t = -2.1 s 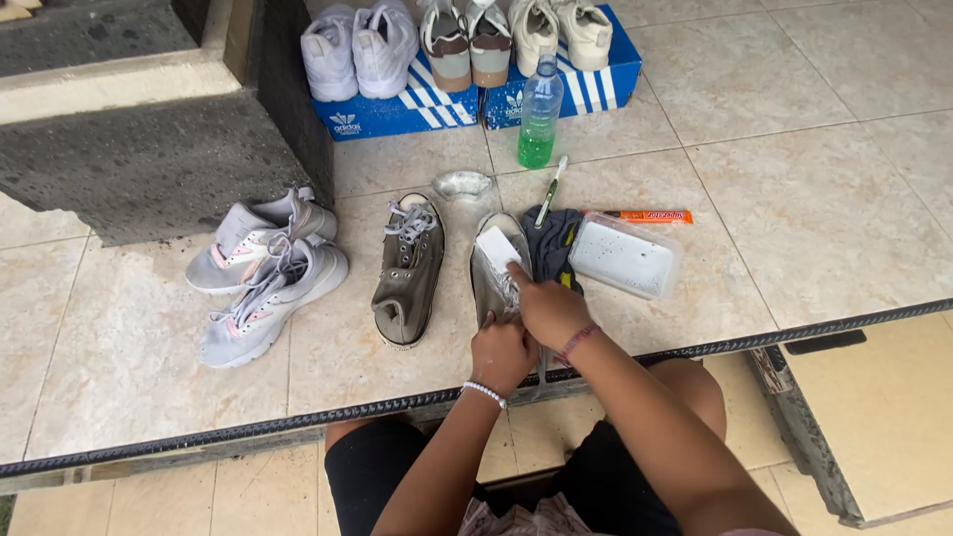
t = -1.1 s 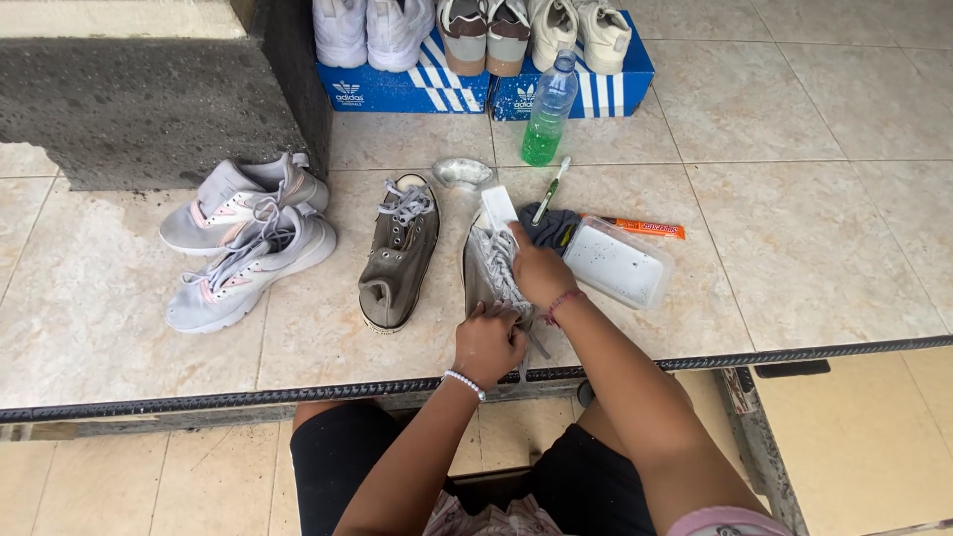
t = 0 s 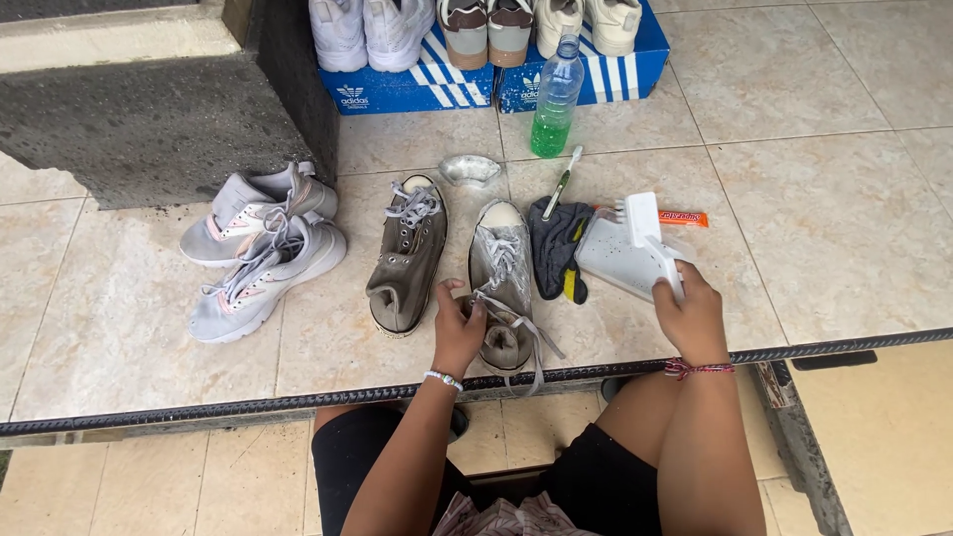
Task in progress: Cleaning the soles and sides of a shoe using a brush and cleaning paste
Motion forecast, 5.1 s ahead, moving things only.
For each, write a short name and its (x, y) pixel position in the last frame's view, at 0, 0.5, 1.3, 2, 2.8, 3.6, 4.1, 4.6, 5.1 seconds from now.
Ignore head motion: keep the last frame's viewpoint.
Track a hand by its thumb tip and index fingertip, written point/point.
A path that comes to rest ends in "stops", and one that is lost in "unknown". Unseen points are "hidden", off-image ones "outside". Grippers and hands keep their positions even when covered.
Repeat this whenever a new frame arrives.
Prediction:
white scrub brush: (655, 244) (642, 265) (638, 264) (625, 246) (523, 297) (514, 264) (502, 261) stops
left hand: (474, 305)/(462, 287) (504, 311)/(486, 318) (509, 298)/(495, 311) (488, 302)/(487, 325) (490, 302)/(489, 311) (496, 303)/(491, 293) (497, 296)/(485, 293) (503, 296)/(483, 261) (507, 293)/(478, 255)
right hand: (662, 282)/(666, 266) (657, 301)/(657, 290) (646, 298)/(648, 290) (634, 281)/(630, 262) (548, 330)/(532, 300) (534, 299)/(518, 267) (521, 303)/(512, 267) stops

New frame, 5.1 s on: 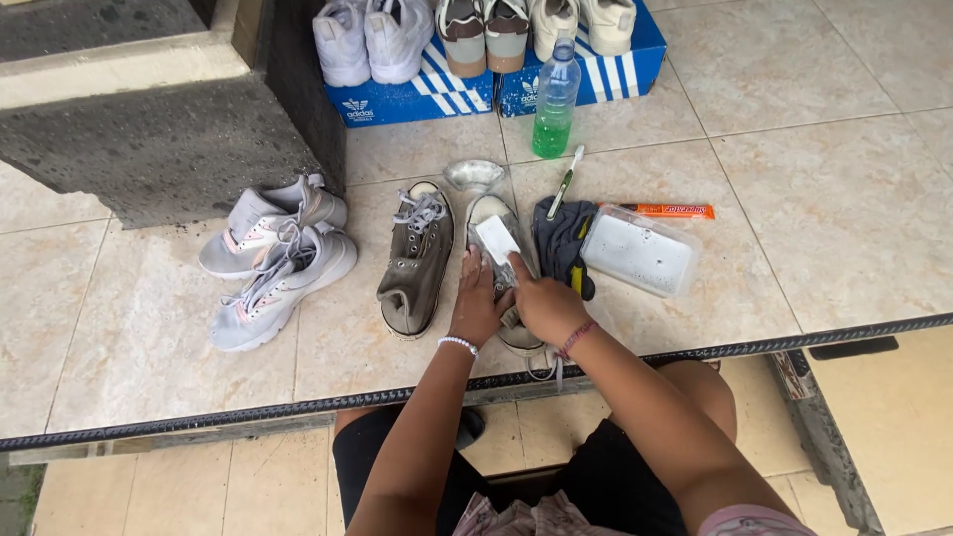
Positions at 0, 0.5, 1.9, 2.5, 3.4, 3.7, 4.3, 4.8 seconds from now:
white scrub brush: (505, 252) (506, 243) (535, 299) (536, 292) (510, 260) (524, 249) (513, 236) (514, 232)
right hand: (522, 292)/(513, 258) (526, 274)/(515, 244) (559, 330)/(542, 299) (560, 321)/(547, 293) (528, 297)/(515, 267) (544, 276)/(531, 249) (528, 272)/(519, 241) (532, 268)/(523, 239)

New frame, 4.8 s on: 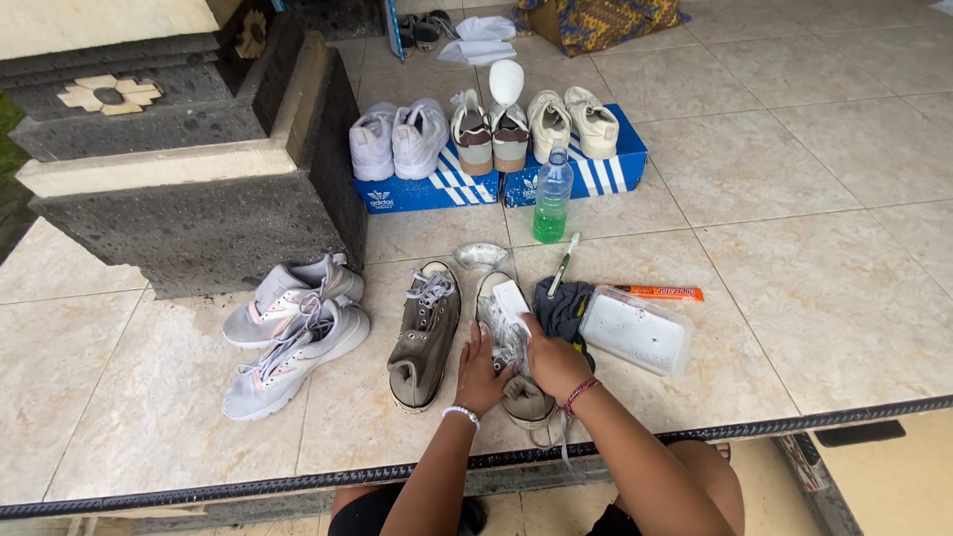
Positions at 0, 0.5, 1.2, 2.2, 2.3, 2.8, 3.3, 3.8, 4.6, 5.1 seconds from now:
white scrub brush: (517, 310) (520, 312) (518, 320) (526, 365) (525, 344) (524, 334) (550, 363) (653, 341) (642, 330) (500, 317)
left hand: (512, 363)/(484, 320) (508, 366)/(484, 321) (512, 362)/(482, 324) (510, 367)/(484, 321) (511, 366)/(489, 322) (508, 363)/(488, 318) (506, 365)/(480, 326) (544, 411)/(490, 372) (548, 400)/(559, 370) (549, 404)/(551, 376)
right hand: (534, 343)/(525, 316) (537, 336)/(529, 314) (529, 353)/(522, 322) (544, 399)/(530, 366) (542, 372)/(534, 344) (545, 366)/(536, 342) (577, 391)/(556, 357) (666, 373)/(662, 368) (651, 357)/(648, 330) (520, 335)/(509, 318)

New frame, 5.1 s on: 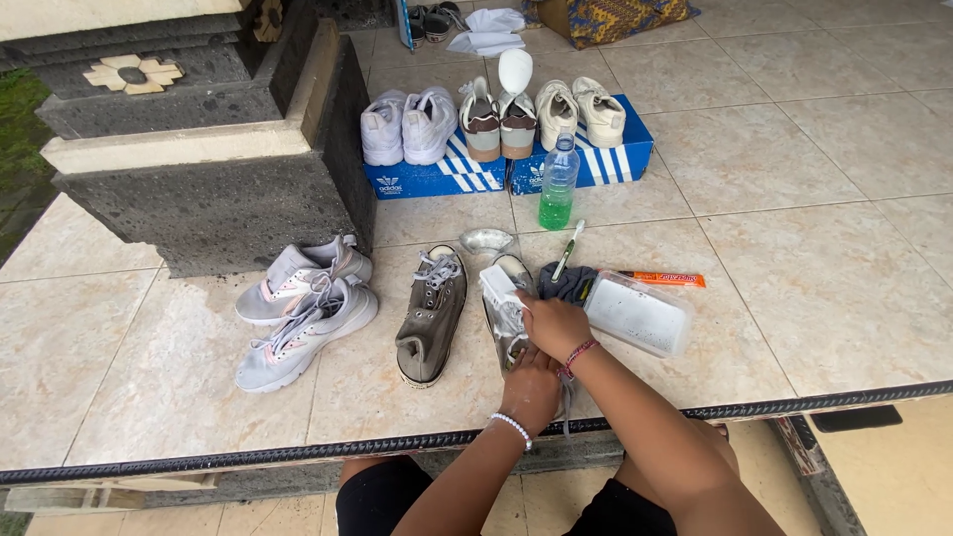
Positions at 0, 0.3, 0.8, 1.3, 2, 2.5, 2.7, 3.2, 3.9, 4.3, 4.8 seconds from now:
white scrub brush: (508, 295) (523, 333) (524, 330) (509, 318) (535, 331) (535, 330) (532, 294) (531, 323) (528, 297) (540, 333) (519, 329)
right hand: (527, 312)/(516, 296) (543, 345)/(526, 329) (548, 347)/(528, 330) (530, 337)/(514, 321) (561, 345)/(543, 329) (560, 353)/(539, 331) (551, 312)/(536, 294) (552, 342)/(535, 326) (547, 317)/(532, 299) (565, 352)/(548, 336) (540, 344)/(522, 329)

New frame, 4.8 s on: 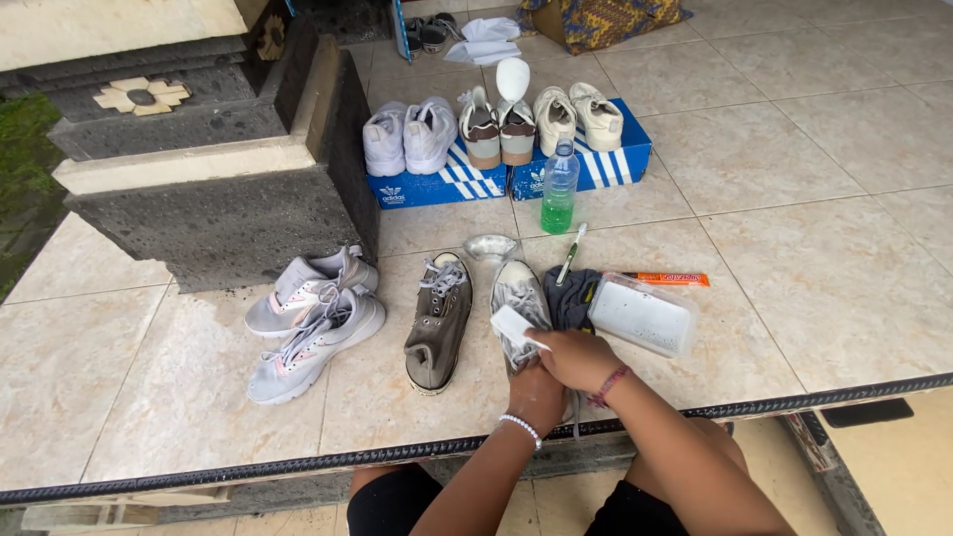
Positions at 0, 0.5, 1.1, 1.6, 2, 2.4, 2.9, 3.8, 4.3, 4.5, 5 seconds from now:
white scrub brush: (524, 335) (515, 306) (534, 315) (520, 291) (613, 331) (602, 340) (560, 363) (560, 367) (655, 322) stops
soapy gray canvas sneaker: (521, 329) (519, 331) (525, 332) (518, 326) (529, 320) (528, 334) (525, 331) (494, 336) (508, 335) (525, 339) (521, 337)
left hand: (559, 383)/(557, 368) (558, 383)/(556, 375) (562, 386)/(564, 358) (561, 386)/(547, 351) (564, 373)/(541, 357) (507, 353)/(513, 361) (499, 354)/(504, 351) (477, 394)/(451, 378) (523, 380)/(491, 354) (512, 379)/(502, 356) (542, 400)/(481, 348)
right hand: (546, 349)/(527, 335) (533, 328)/(516, 312) (556, 323)/(541, 309) (534, 315)/(525, 294) (627, 361)/(612, 343) (620, 374)/(608, 347) (586, 401)/(573, 363) (584, 398)/(569, 368) (659, 356)/(662, 327) (672, 355)/(673, 335) (669, 348)/(670, 329)

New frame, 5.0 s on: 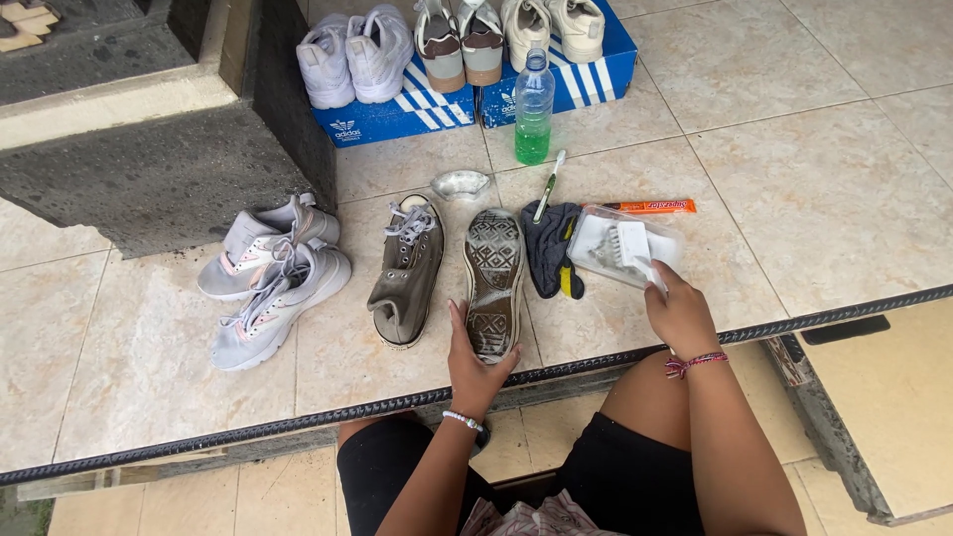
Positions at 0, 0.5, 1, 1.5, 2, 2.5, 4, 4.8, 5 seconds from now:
white scrub brush: (642, 259) (515, 247) (530, 323) (522, 270) (520, 260) (544, 270) (526, 296) (531, 279) (513, 315)
left hand: (518, 349)/(450, 300) (534, 335)/(488, 292) (534, 338)/(483, 294) (531, 339)/(485, 292) (531, 344)/(489, 295) (528, 349)/(486, 298) stops
right hand: (650, 286)/(652, 264) (534, 285)/(527, 256) (561, 357)/(543, 322) (547, 295)/(533, 273) (538, 270)/(526, 253) (566, 246)/(581, 260) (534, 269)/(545, 274) (539, 254)/(551, 259) (517, 286)/(524, 290)

